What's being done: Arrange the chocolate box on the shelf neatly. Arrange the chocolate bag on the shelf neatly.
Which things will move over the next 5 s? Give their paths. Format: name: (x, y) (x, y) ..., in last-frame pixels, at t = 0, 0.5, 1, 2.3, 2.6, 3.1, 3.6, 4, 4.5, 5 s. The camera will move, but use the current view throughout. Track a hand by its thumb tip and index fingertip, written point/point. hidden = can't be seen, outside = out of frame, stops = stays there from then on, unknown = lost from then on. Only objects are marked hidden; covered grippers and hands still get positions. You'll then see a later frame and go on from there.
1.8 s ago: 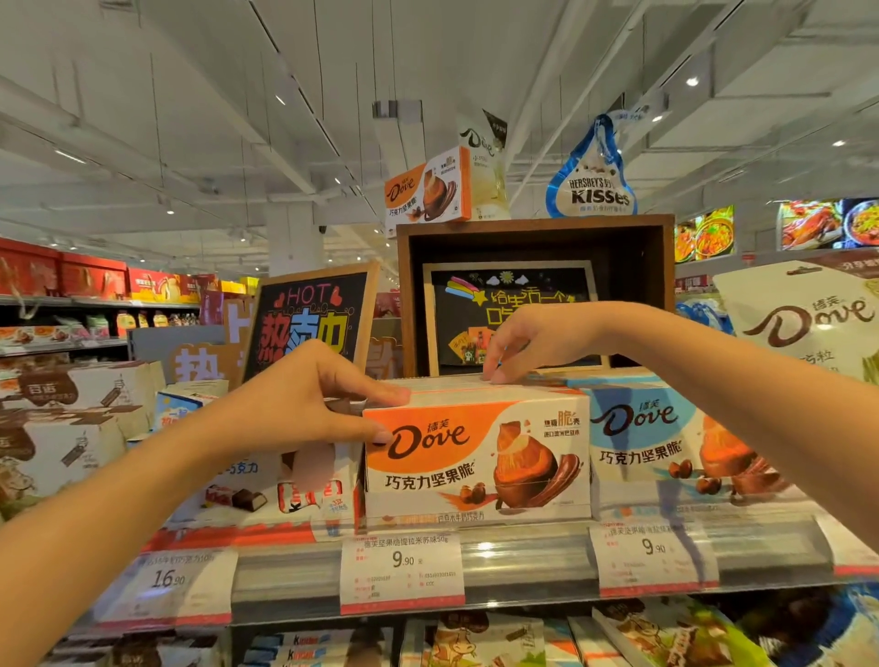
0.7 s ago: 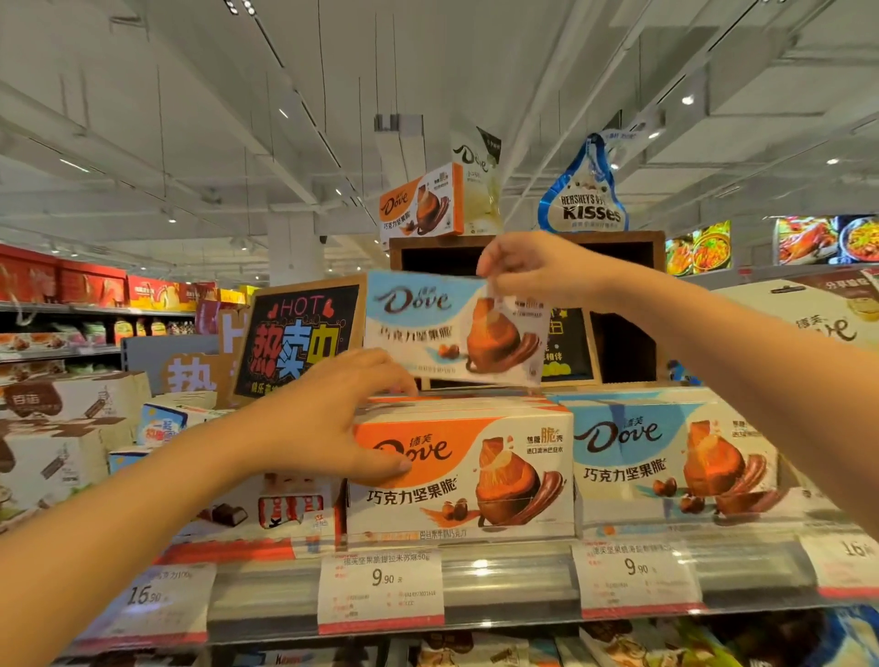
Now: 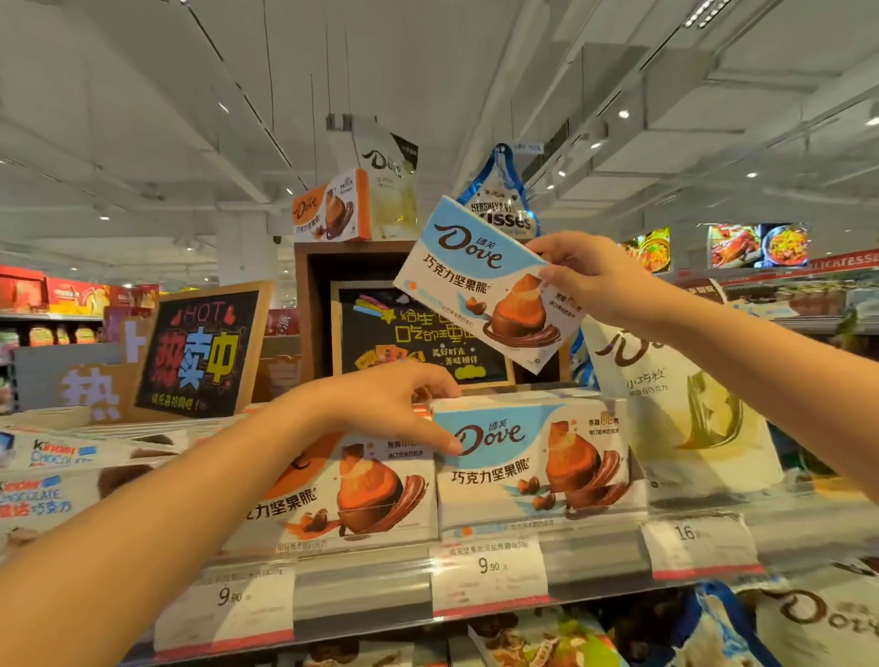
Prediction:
blue and white Dove chocolate box: (492, 285) (500, 349) (505, 371) (509, 386) (497, 392) hidden hidden hidden hidden hidden
white Dove chocolate bag: (680, 392) (680, 392) (680, 392) (680, 392) (680, 392) (680, 392) (685, 388) (693, 379) (773, 349) outside
brown and gold Hershey's Kisses bag: hidden hidden hidden (849, 387) (849, 387) (849, 387) (849, 387) (818, 406) (853, 376) outside
left hand: (466, 445)/(470, 405) (464, 445)/(464, 405) (451, 450)/(457, 409) (456, 444)/(457, 314) (459, 438)/(471, 386) (491, 439)/(480, 392) (679, 352)/(605, 309) (675, 346)/(667, 329) (721, 279)/(745, 256) outside
right hand: (538, 263)/(518, 252) (530, 326)/(505, 314) (545, 363)/(523, 332) (523, 395)/(494, 342) (511, 386)/(482, 375) (539, 334)/(517, 325) (830, 337)/(826, 309) (821, 398)/(845, 330) (868, 338)/(876, 339) outside

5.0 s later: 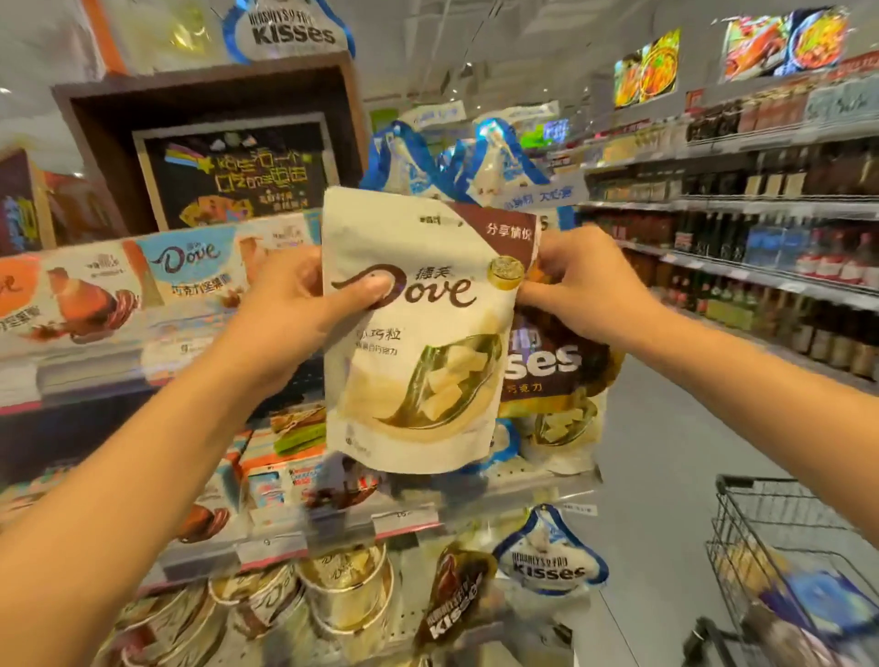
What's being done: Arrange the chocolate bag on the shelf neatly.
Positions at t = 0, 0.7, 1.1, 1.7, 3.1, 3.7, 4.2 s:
white Dove chocolate bag: (423, 334) (430, 554) (406, 537) (412, 529) (323, 519) (311, 521) (355, 508)
brown and gold Hershey's Kisses bag: (556, 351) (452, 448) (380, 435) hidden (456, 423) stops
blue and white Hershey's Kisses bag: (497, 443) (497, 443) (443, 412) (436, 415) (313, 418) (296, 411) (343, 397)
left hand: (392, 280)/(395, 260) (420, 493)/(426, 485) (378, 487)/(379, 477) (393, 482)/(398, 469) (297, 482)/(302, 468) (285, 474)/(288, 467) (331, 463)/(336, 448)
right hand: (500, 287)/(506, 284) (457, 465)/(459, 476) (464, 432)/(479, 382) (448, 414)/(468, 419) (482, 405)/(472, 408) (466, 417)/(463, 411) (559, 400)/(616, 360)

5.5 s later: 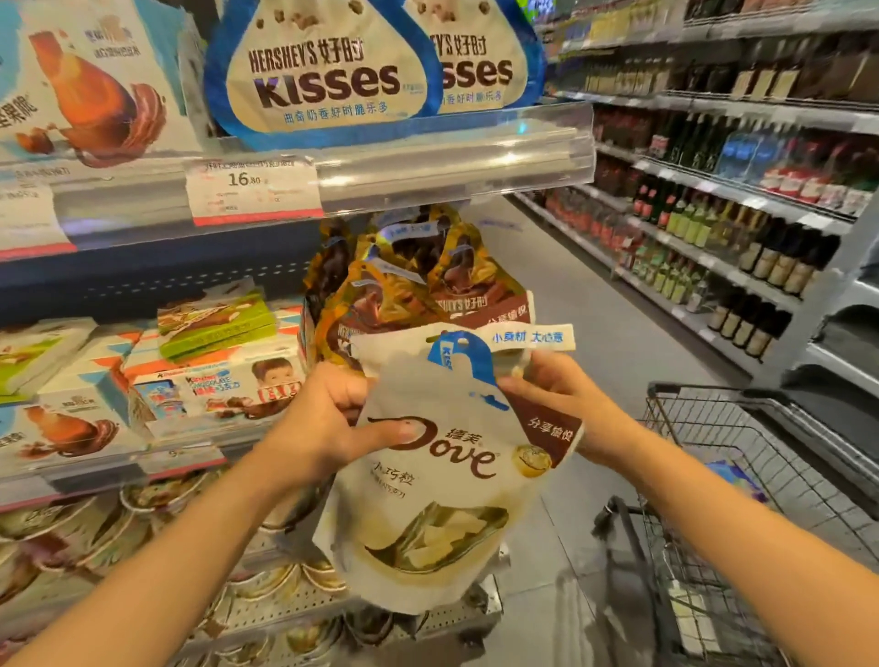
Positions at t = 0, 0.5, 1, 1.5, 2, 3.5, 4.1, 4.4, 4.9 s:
white Dove chocolate bag: (442, 488) (406, 547) (366, 596) (261, 587) (236, 560) (377, 507) (385, 501) (386, 496) (409, 459)
blue and white Hershey's Kisses bag: (463, 360) (360, 400) (320, 437) (250, 438) (230, 423) (322, 374) (332, 380) (336, 390) (282, 495)
white Dove chocolate bag: (412, 344) (302, 407) (261, 459) (182, 464) (170, 448) (262, 404) (275, 413) (284, 422) (317, 425)
brown and gold Hershey's Kisses bag: (401, 491) (401, 491) (401, 491) (384, 491) (385, 492) (488, 311) (491, 317) stops
left hand: (427, 427)/(434, 413) (338, 481)/(349, 479) (303, 526)/(319, 528) (242, 521)/(241, 498) (224, 503)/(228, 500) (318, 448)/(319, 447) (333, 455)/(328, 442) (339, 462)/(341, 456) (269, 499)/(276, 483)
right hand: (496, 380)/(477, 356) (434, 407)/(427, 418) (418, 431)/(400, 438) (389, 471)/(391, 456) (391, 472)/(394, 475) (497, 293)/(499, 300) (445, 425)/(457, 401) (392, 491)/(384, 478) (426, 451)/(439, 464)

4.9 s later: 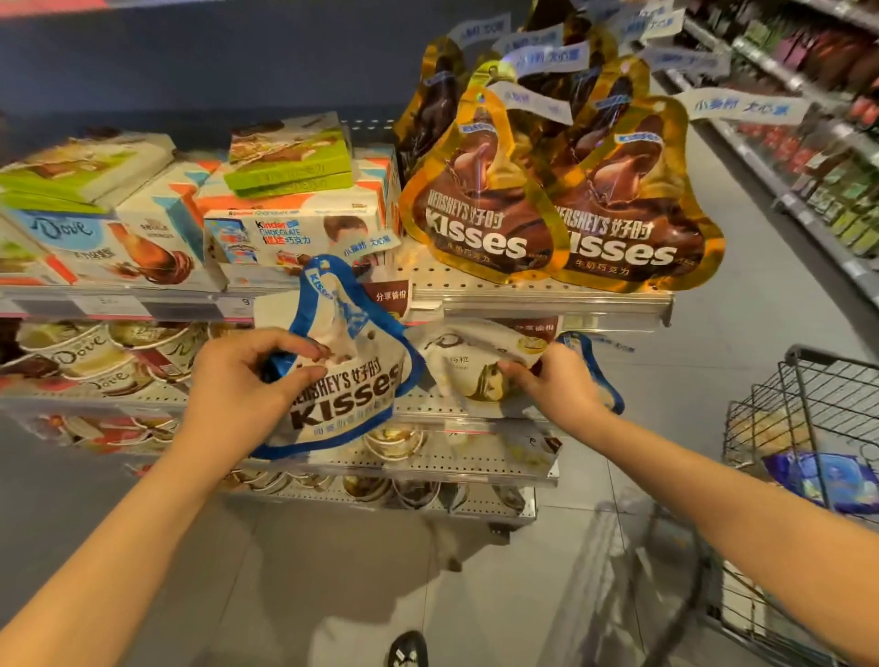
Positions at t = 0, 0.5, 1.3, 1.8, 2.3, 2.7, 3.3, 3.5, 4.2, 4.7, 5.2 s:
white Dove chocolate bag: (483, 366) (460, 355) (447, 359) stops
blue and white Hershey's Kisses bag: (338, 369) (336, 376) (405, 378) (414, 384) (457, 415) (492, 406) (450, 385) (458, 377) (453, 382) (445, 370) (417, 103)
white Dove chocolate bag: (385, 303) (383, 321) (458, 335) (477, 353) (516, 369) (555, 367) (559, 362) (556, 372) (550, 366) stops
blue and white Hershey's Kisses bag: (591, 371) (591, 371) (555, 374) (583, 396) (611, 467) (619, 467) (625, 408) (611, 415) (596, 398) (620, 408) outside
left hand: (326, 369)/(332, 355) (313, 385)/(298, 343) (386, 381)/(384, 347) (395, 389)/(395, 355) (422, 417)/(427, 364) (480, 381)/(465, 378) (441, 362)/(437, 361) (446, 361)/(442, 359) (444, 360)/(434, 364) (449, 339)/(437, 343) (367, 63)/(341, 28)
right hand: (501, 360)/(511, 377) (471, 367)/(476, 372) (552, 359)/(565, 356) (596, 348)/(589, 364) (519, 401)/(522, 395) (548, 383)/(548, 358) (595, 343)/(600, 337) (593, 351)/(601, 349) (583, 382)/(617, 334) (618, 380)/(613, 372) outside

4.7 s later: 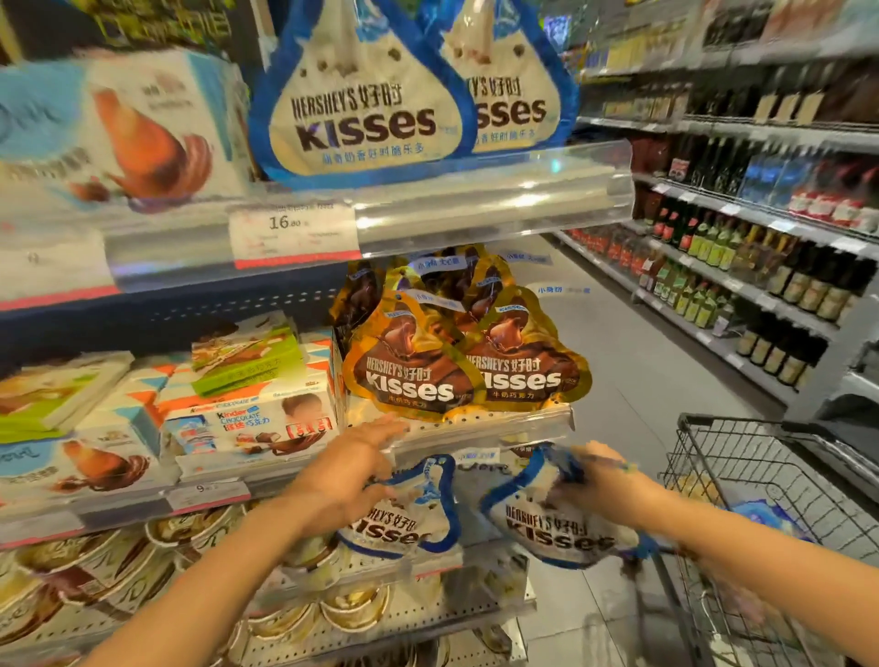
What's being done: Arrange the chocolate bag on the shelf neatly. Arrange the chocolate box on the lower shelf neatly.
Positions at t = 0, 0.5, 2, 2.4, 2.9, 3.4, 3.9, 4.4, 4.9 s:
blue and white Hershey's Kisses bag: (405, 512) (359, 321) (348, 247) (517, 44) (538, 78) (536, 78) (542, 92) stops
blue and white Hershey's Kisses bag: (556, 512) (537, 264) (346, 79) stops
stack of green and white chocolate boxes: (247, 355) (247, 355) (247, 355) (247, 355) (247, 355) (247, 355) (247, 355) (247, 349) (232, 332)
left hand: (404, 482)/(394, 488) (322, 307)/(305, 295) (302, 182)/(287, 206) (341, 212)/(311, 109) (357, 231)/(310, 78) (345, 236)/(313, 117) (225, 353)/(214, 343) (231, 399)/(236, 367) (180, 378)/(191, 349)
right hand: (550, 485)/(544, 480) (520, 233)/(529, 222) (353, 247)/(358, 198) (559, 8)/outside (575, 53)/(563, 47) (579, 52)/outside (339, 289)/(332, 283) (260, 331)/(306, 335) (246, 306)/(246, 304)

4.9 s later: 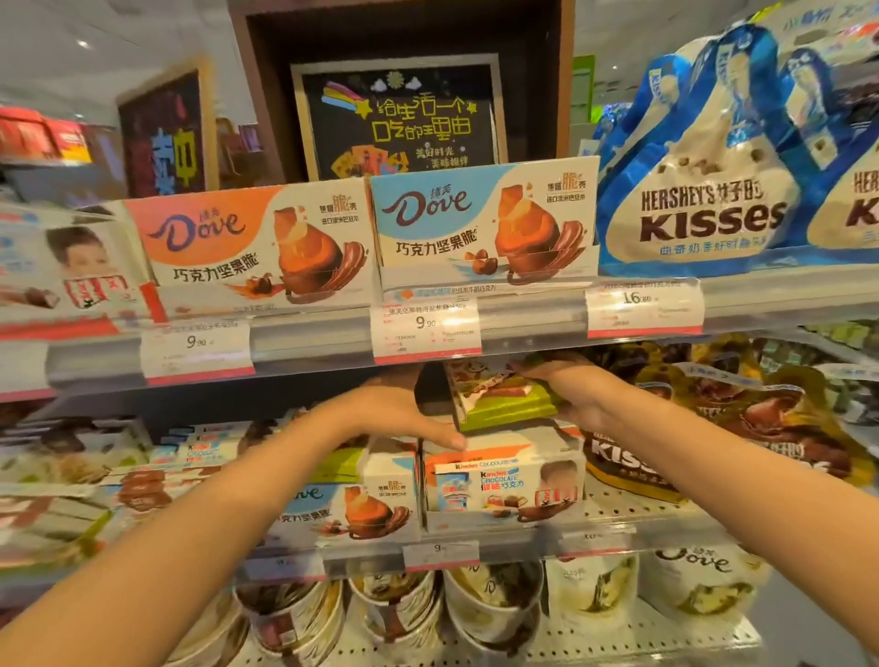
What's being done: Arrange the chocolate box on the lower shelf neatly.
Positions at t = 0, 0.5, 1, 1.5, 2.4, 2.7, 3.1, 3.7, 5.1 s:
stack of green and white chocolate boxes: (501, 393) (481, 404) (429, 412) (321, 407) (121, 427) (66, 435) (57, 437) (56, 451) hidden
stack of green and white chocolate boxes: (330, 461) (324, 450) (310, 443) (151, 434) outside outside outside outside outside
left hand: (466, 436)/(440, 405) (376, 451)/(318, 411) (335, 426)/(306, 439) (174, 403)/(189, 407) outside outside outside outside outside
right hand: (509, 369)/(504, 366) (482, 383)/(478, 386) (432, 395)/(445, 389) (339, 381)/(331, 376) (123, 399)/(133, 398) (72, 412)/(82, 387) (52, 437)/(92, 398) (72, 439)/(97, 414) outside/(6, 414)

